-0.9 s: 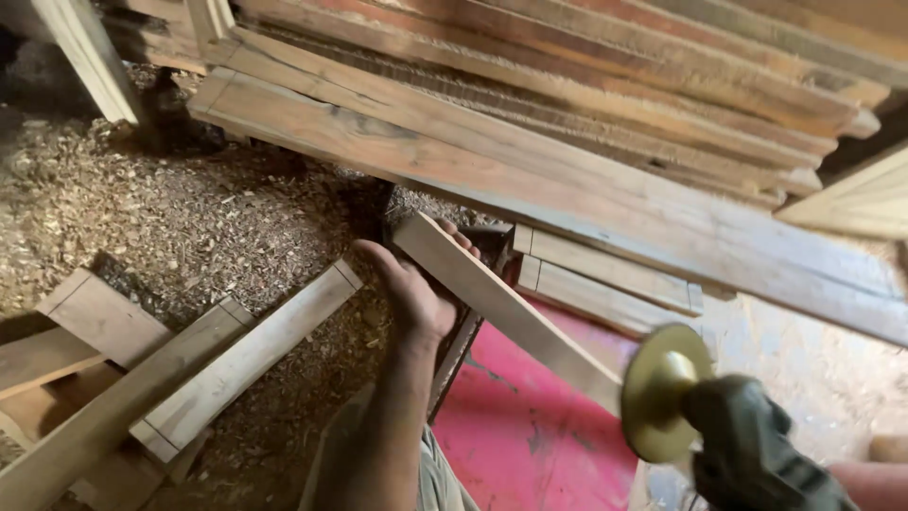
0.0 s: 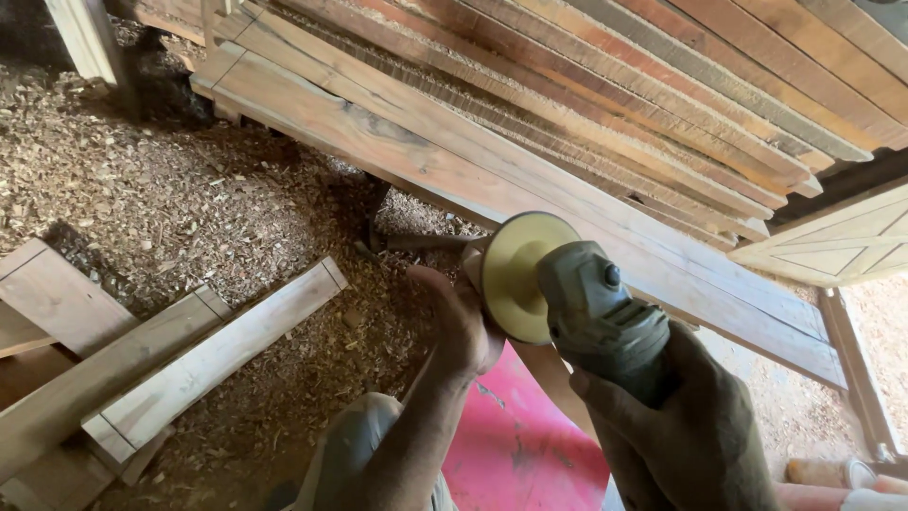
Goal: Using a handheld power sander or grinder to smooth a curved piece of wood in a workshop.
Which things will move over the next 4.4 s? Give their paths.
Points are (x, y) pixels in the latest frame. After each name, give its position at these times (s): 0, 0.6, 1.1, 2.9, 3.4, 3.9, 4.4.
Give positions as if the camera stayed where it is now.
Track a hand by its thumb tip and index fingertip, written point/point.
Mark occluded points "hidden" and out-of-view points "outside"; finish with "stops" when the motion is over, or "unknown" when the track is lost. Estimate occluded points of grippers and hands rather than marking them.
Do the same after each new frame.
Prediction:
curved wooden piece with a slot: (546, 366) (533, 308) (574, 359) hidden (563, 348) (490, 296) hidden
angle grinder with yellow sanding disc: (585, 312) (616, 384) (636, 445) outside outside (657, 479) (555, 349)
left hand: (414, 271)/(505, 244) (450, 259)/(513, 236) (510, 266)/(489, 245) unknown
right hand: (587, 381)/(615, 332) (613, 452)/(647, 393) (629, 493)/(641, 461) outside unknown

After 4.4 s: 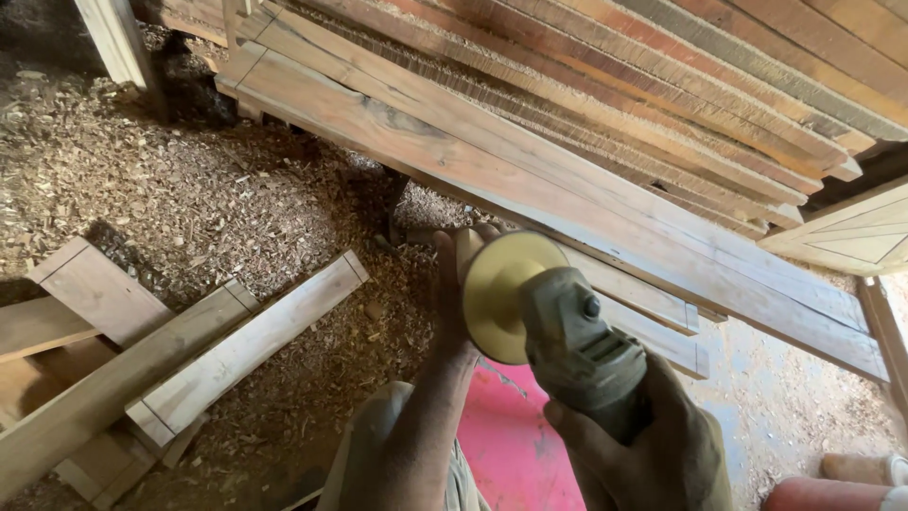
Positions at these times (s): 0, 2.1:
angle grinder with yellow sanding disc: (570, 338) outside
left hand: (435, 236)/(492, 245) (463, 210)/(467, 186)
right hand: (557, 409)/(603, 347) outside

